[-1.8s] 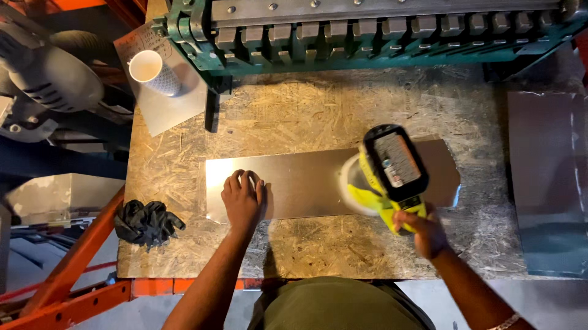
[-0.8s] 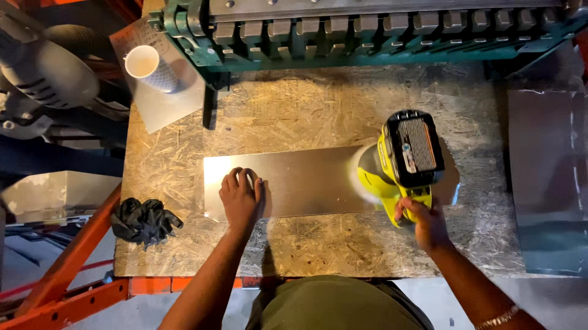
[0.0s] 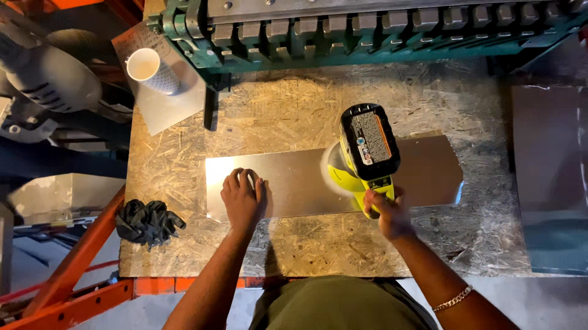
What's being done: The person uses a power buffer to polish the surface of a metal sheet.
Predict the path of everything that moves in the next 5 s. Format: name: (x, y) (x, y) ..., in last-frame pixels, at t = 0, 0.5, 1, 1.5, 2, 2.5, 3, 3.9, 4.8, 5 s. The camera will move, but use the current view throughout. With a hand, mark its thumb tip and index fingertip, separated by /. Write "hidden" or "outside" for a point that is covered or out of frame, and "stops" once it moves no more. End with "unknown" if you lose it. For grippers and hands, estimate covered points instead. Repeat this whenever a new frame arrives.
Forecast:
yellow-green cordless power buffer: (362, 159) (416, 145) (459, 160) (440, 178) (444, 145) (461, 181) (442, 158) (454, 192) (412, 150) (397, 171)
right hand: (362, 189)/(366, 207) (417, 170)/(419, 176) (469, 186)/(459, 198) (447, 212)/(443, 222) (445, 165)/(446, 176) (461, 214)/(456, 227) (444, 185)/(440, 203) (439, 233)/(448, 233) (395, 188)/(405, 190) (387, 213)/(396, 213)

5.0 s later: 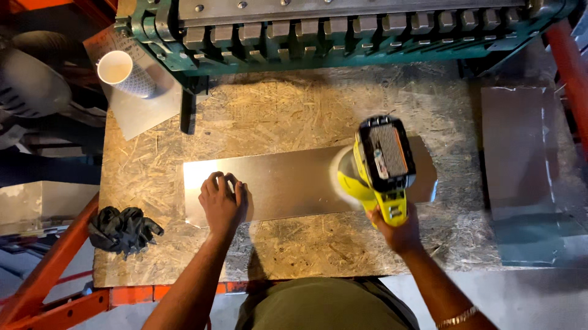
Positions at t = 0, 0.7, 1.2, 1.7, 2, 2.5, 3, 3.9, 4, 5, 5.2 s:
yellow-green cordless power buffer: (375, 170) (426, 169) (388, 156) (338, 156) (318, 157) (349, 162) (415, 164) (364, 182) (352, 180) (312, 187) (342, 183)
right hand: (366, 212)/(375, 211) (405, 210)/(414, 210) (374, 197)/(385, 193) (335, 199)/(341, 198) (320, 201)/(327, 202) (344, 208)/(354, 205) (395, 205)/(405, 203) (352, 227)/(361, 225) (343, 226)/(351, 226) (319, 233)/(326, 224) (344, 228)/(354, 220)

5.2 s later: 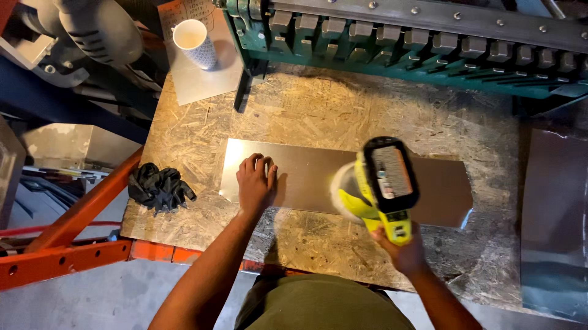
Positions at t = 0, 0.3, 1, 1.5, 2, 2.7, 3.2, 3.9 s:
yellow-green cordless power buffer: (379, 189) (424, 187) (401, 161) (332, 150) (267, 141) (259, 139) (354, 151) (462, 175)
left hand: (275, 166)/(270, 161) (275, 166)/(270, 161) (272, 196)/(265, 175) (260, 209)/(253, 201) (260, 218)/(251, 202) (261, 217)/(252, 204) (260, 195)/(256, 189) (268, 205)/(258, 192)
right hand: (372, 233)/(382, 228) (406, 229)/(417, 223) (396, 199)/(404, 194) (334, 190)/(339, 186) (269, 185)/(279, 181) (269, 184)/(278, 170) (354, 191)/(359, 189) (441, 212)/(451, 210)

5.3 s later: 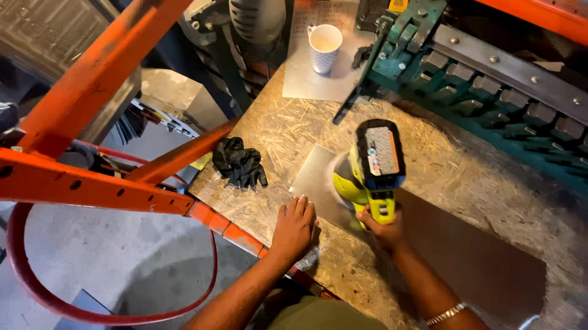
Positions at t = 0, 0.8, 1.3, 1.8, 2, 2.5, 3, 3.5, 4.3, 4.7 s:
yellow-green cordless power buffer: (369, 171) (360, 178) (437, 219) (521, 268) (535, 281) (487, 264) (415, 216) (348, 174) (379, 188) (438, 237)
left hand: (318, 223)/(311, 205) (317, 224)/(309, 213) (318, 208)/(314, 198) (316, 207)/(313, 195) (314, 207)/(313, 191) (316, 210)/(314, 191) (316, 218)/(312, 208) (309, 223)/(305, 205) (301, 211)/(305, 200) (317, 201)/(320, 191)
right hand: (355, 213)/(365, 211) (351, 225)/(361, 218) (415, 257)/(426, 256) (485, 294)/(501, 298) (496, 312)/(506, 313) (457, 304)/(471, 303) (396, 257)/(406, 255) (339, 225)/(349, 221) (369, 233)/(380, 234) (419, 277)/(430, 276)

